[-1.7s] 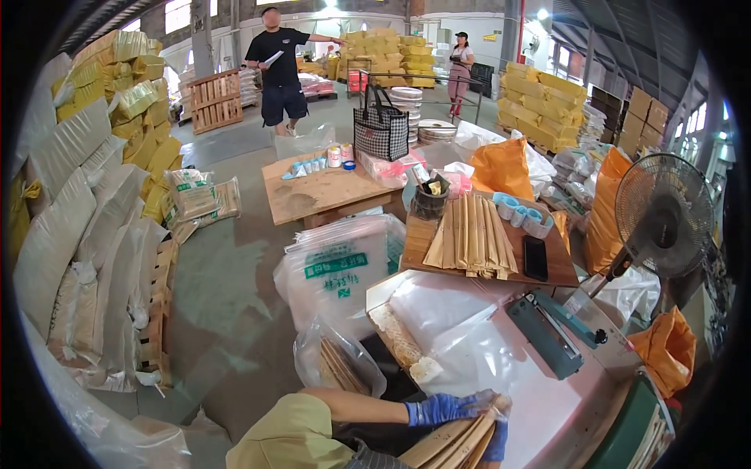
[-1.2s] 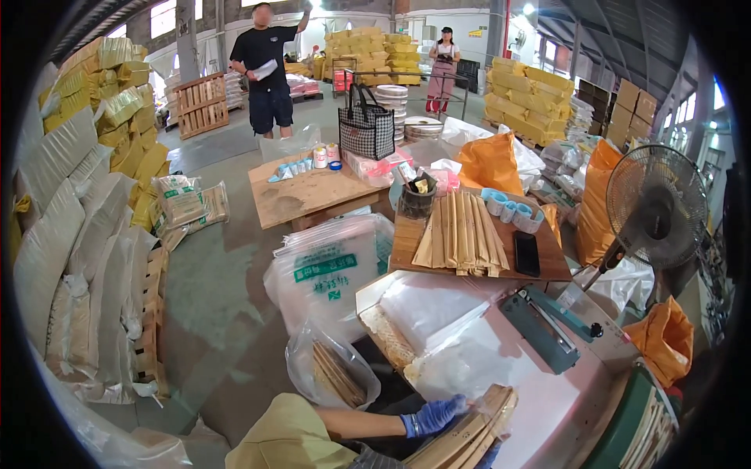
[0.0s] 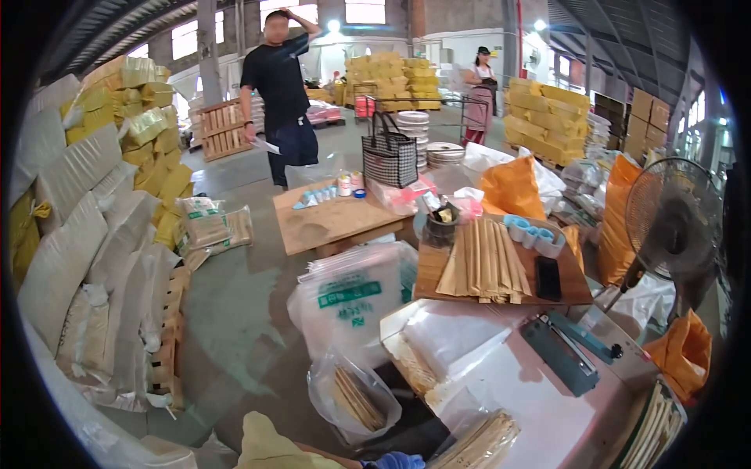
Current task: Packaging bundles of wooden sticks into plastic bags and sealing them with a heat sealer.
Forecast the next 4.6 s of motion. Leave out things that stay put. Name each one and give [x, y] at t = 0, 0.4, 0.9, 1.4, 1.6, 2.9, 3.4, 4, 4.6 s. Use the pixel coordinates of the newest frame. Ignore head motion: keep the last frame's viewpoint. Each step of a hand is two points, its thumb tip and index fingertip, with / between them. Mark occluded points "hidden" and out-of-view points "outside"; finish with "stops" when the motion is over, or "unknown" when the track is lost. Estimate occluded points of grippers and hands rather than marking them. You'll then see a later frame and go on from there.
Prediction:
bundle of paper-wrapped wooden sticks: [479, 446] [535, 430] [548, 412] [551, 417] [548, 421] [525, 382] [522, 385] [503, 386] [506, 390]
clear plastic bag: [476, 436] [534, 427] [555, 409] [558, 412] [555, 418] [531, 377] [527, 381] [508, 378] [511, 387]
clear plastic bag: hidden hidden hidden hidden hidden [465, 330] [451, 335] [460, 343] [462, 348]
left hand: [430, 453]/[437, 446] [516, 396]/[526, 384] [556, 366]/[563, 367] [559, 383]/[554, 368] [570, 390]/[562, 376] [540, 359]/[536, 363] [457, 364]/[462, 360] [468, 350]/[465, 349] [465, 347]/[472, 336]
right hand: [479, 452]/[494, 442] [570, 424]/[590, 415] [630, 400]/[637, 388] [629, 412]/[636, 401] [630, 421]/[642, 409] [603, 354]/[603, 352] [576, 368]/[596, 365] [478, 376]/[482, 374] [507, 381]/[516, 380]

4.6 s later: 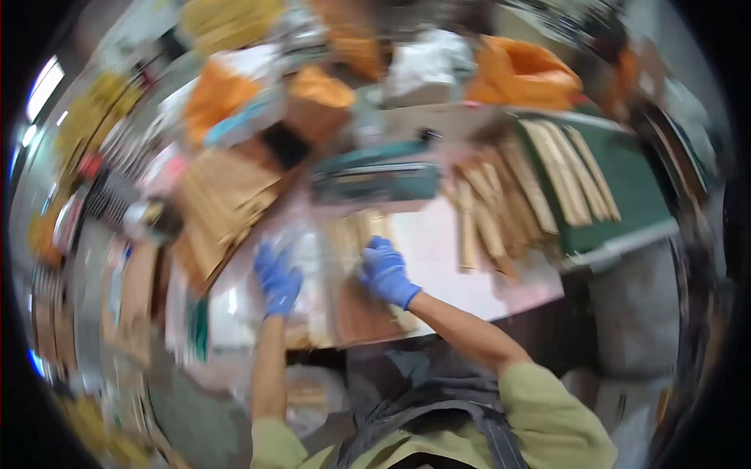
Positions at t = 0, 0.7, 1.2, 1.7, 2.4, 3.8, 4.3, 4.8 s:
bundle of paper-wrapped wooden sticks: [499, 209] [479, 218] [457, 241] [466, 247] [432, 358] [455, 246] [464, 261] [371, 248]
clear plastic bag: [299, 276] [325, 257] [325, 257] [325, 257] [333, 254] [454, 251] [462, 248] [372, 243]
left hand: [297, 275]/[292, 261] [477, 196]/[443, 190] [471, 220]/[445, 196] [457, 257]/[445, 191] [332, 276]/[318, 267] [385, 193]/[396, 195] [476, 255]/[454, 207] [367, 203]/[367, 198]
right hand: [358, 269]/[365, 259] [495, 185]/[513, 180] [473, 215]/[461, 212] [482, 290]/[492, 191] [397, 304]/[387, 305] [520, 244]/[525, 231] [438, 157]/[451, 157] [421, 144]/[419, 145]

